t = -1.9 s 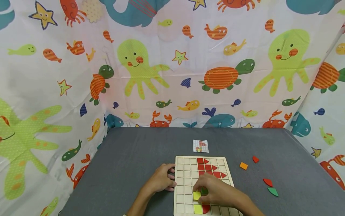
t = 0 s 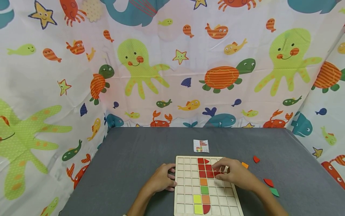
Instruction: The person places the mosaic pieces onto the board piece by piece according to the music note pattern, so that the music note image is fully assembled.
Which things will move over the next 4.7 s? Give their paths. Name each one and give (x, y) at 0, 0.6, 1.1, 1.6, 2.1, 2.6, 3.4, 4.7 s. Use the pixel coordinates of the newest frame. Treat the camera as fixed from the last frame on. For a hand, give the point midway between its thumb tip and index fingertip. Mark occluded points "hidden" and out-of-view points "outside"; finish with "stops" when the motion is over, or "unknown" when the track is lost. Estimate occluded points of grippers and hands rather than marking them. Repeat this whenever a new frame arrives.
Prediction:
orange square mosaic tile: (245, 166) (245, 166) (244, 165) (244, 166) (245, 166) (238, 164) (210, 173) (190, 197)
right hand: (214, 172) (233, 163) (241, 165) (243, 165) (244, 166) (236, 165) (210, 173) (190, 195)

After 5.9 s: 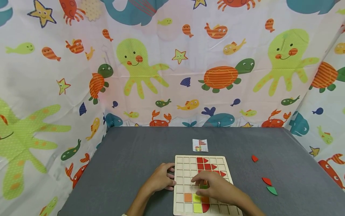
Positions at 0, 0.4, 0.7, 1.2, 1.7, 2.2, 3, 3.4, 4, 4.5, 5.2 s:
green quarter-circle mosaic tile: (272, 190) (272, 190) (272, 190) (272, 190) (272, 190) (272, 190) (267, 191) (253, 188) (228, 184) (208, 185) (192, 197)
right hand: (194, 186) (208, 177) (224, 175) (249, 177) (269, 185) (271, 190) (264, 191) (252, 188) (226, 185) (207, 185) (191, 197)

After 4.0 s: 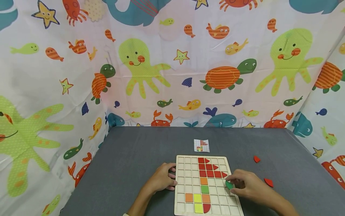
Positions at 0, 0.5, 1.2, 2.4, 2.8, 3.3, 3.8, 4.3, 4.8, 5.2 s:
green quarter-circle mosaic tile: (229, 185) (210, 186) (193, 197) (189, 207) stops
right hand: (227, 185) (208, 185) (192, 197) (189, 206) (195, 197) (216, 187) (237, 182) (255, 180) (266, 182) (266, 184)

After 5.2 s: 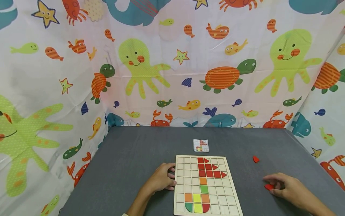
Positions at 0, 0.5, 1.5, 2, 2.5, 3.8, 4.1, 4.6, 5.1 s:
red quarter-circle mosaic tile: (269, 187) (267, 186) (249, 180) (229, 177) (215, 176) (195, 187) stops
right hand: (266, 184) (265, 185) (247, 180) (226, 178) (213, 177) (194, 188) stops

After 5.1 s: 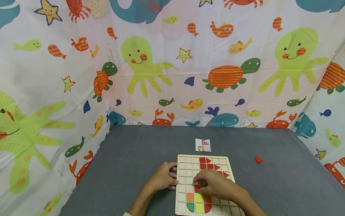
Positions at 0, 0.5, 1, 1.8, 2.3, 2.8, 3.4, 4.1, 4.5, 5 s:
small red mosaic tile: (258, 160) (258, 160) (258, 160) (258, 160) (258, 160) (258, 161) (258, 162) (253, 162) (243, 160) (226, 161)
right hand: (197, 187) (200, 180) (217, 165) (241, 157) (251, 157) (256, 160) (258, 162) (252, 162) (242, 161) (226, 162)

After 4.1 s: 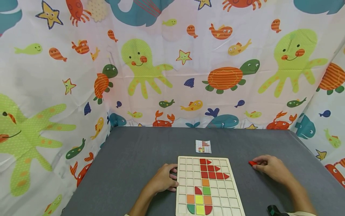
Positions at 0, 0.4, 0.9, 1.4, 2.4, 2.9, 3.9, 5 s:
small red mosaic tile: (253, 163) (243, 161) (226, 162) (210, 170) (191, 190) stops
right hand: (252, 163) (243, 162) (226, 163) (211, 170) (191, 190) (191, 191) (190, 195) (191, 190)

